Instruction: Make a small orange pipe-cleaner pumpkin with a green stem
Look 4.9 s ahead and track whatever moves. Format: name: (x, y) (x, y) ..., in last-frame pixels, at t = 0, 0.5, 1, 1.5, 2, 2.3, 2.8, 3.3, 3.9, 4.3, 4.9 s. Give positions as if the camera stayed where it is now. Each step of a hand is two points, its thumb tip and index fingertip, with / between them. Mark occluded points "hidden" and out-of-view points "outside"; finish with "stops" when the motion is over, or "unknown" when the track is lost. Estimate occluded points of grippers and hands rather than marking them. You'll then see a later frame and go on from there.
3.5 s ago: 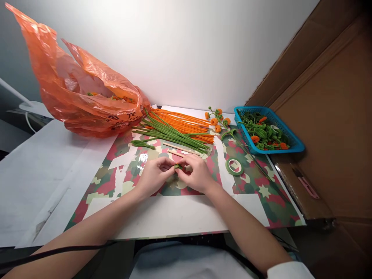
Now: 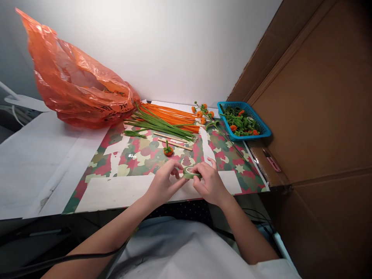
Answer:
green floral tape roll: (191, 172) (193, 176) (198, 178) (199, 181) (201, 187) (203, 185) (203, 183) (204, 174) (220, 152) stops
left hand: (186, 177)/(183, 173) (187, 182)/(183, 181) (182, 179)/(183, 181) (195, 186)/(185, 190) (193, 189)/(184, 191) (195, 186)/(187, 189) (198, 185)/(188, 188) (198, 175)/(188, 181) (183, 149)/(188, 161) (174, 167)/(186, 154) (162, 153)/(166, 150)
right hand: (195, 177)/(193, 178) (198, 181)/(198, 182) (199, 184)/(204, 185) (198, 187)/(203, 188) (200, 190)/(206, 190) (200, 189)/(206, 189) (199, 188)/(207, 187) (200, 174)/(206, 178) (216, 151)/(220, 155) (186, 159)/(185, 155) (171, 153)/(172, 156)

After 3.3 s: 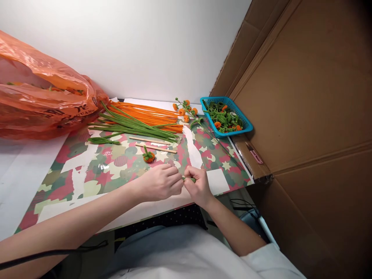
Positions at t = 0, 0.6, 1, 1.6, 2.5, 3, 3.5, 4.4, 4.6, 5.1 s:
orange pipe-cleaner pumpkin with green stem: (149, 157) (149, 157) (149, 157) (149, 158) (143, 152) (151, 160) (153, 162) (153, 160) (153, 162) (150, 159)
green floral tape roll: (191, 179) (206, 151) (206, 148) stops
strip of green floral tape: hidden (166, 166) hidden hidden hidden hidden hidden (157, 161) (154, 160) (145, 158)
left hand: (184, 182)/(173, 191) (163, 157)/(170, 169) (153, 179)/(167, 162) (141, 161)/(146, 156) (142, 151)/(141, 157) (146, 160)/(150, 164) (148, 160)/(150, 165) (149, 161)/(151, 165) (150, 162)/(150, 168) (153, 160)/(149, 168)
right hand: (185, 180)/(193, 183) (202, 152)/(206, 155) (168, 168)/(167, 162) (153, 158)/(153, 162) (156, 142)/(160, 154) (147, 150)/(149, 161) (150, 155)/(153, 160) (148, 156)/(154, 159) (151, 158)/(152, 160) (152, 160)/(147, 162)

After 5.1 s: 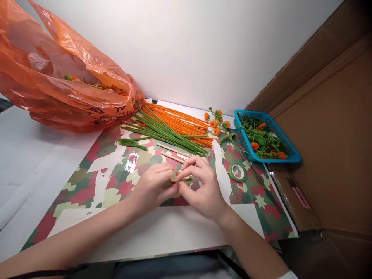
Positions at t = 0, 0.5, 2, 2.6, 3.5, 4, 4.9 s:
orange pipe-cleaner pumpkin with green stem: (178, 179) (174, 170) (176, 174) (176, 173) (175, 175) (170, 183) (168, 179)
left hand: (181, 180)/(175, 188) (172, 172)/(171, 180) (171, 172)/(171, 178) (170, 173)/(171, 179) (168, 177)/(172, 178) (172, 174)/(168, 177) (174, 180)/(169, 178)
right hand: (182, 181)/(177, 184) (192, 174)/(193, 183) (174, 175)/(176, 176) (174, 173)/(180, 171) (175, 179)/(182, 170) (176, 182)/(178, 174) (173, 180)/(174, 179)

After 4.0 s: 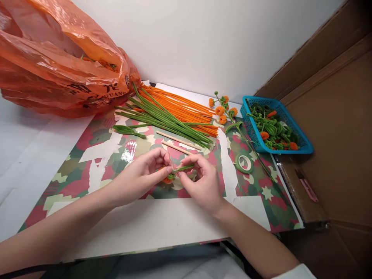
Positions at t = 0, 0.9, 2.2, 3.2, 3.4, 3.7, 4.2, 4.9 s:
left hand: (174, 165)/(170, 167) (177, 171)/(171, 169) (172, 176)/(168, 171) (174, 178)/(169, 178) (176, 178)/(177, 168) (176, 176)/(172, 174) (174, 172)/(174, 177) (164, 171)/(162, 179)
right hand: (179, 174)/(181, 165) (175, 171)/(177, 171) (178, 172)/(179, 172) (177, 170)/(177, 171) (178, 169)/(179, 174) (173, 172)/(177, 179) (173, 171)/(177, 178) (186, 169)/(189, 165)

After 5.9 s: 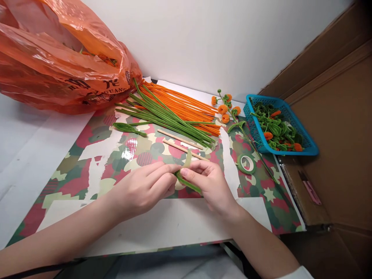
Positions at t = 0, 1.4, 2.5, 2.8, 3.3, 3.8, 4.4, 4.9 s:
orange pipe-cleaner pumpkin with green stem: (182, 179) (172, 172) (177, 171) (178, 173) (172, 175) (177, 171) (178, 174) (176, 169)
strip of green floral tape: (188, 160) (174, 190) hidden hidden hidden hidden hidden hidden
left hand: (171, 179)/(172, 191) (171, 172)/(171, 179) (170, 175)/(170, 182) (168, 174)/(168, 185) (171, 168)/(172, 167) (176, 178)/(179, 170) (175, 180)/(177, 173) (168, 166)/(173, 158)
right hand: (179, 170)/(184, 173) (184, 181)/(175, 190) (172, 175)/(176, 178) (175, 174)/(173, 175) (177, 173)/(178, 175) (184, 170)/(183, 172) (184, 169)/(182, 171) (180, 171)/(182, 174)

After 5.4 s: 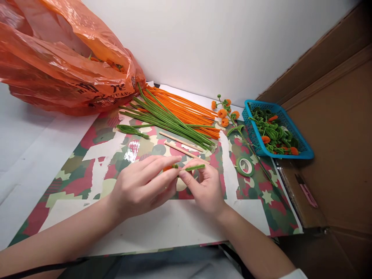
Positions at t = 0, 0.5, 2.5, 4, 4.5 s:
orange pipe-cleaner pumpkin with green stem: (179, 167) (182, 167) (175, 189) (179, 174) (173, 187)
left hand: (172, 176)/(179, 177) (173, 172)/(179, 172) (174, 177)/(167, 190) (184, 179)/(183, 171) (178, 179)/(171, 190)
right hand: (180, 171)/(181, 175) (179, 169)/(179, 174) (177, 177)/(176, 182) (186, 168)/(186, 175) (178, 175)/(181, 182)

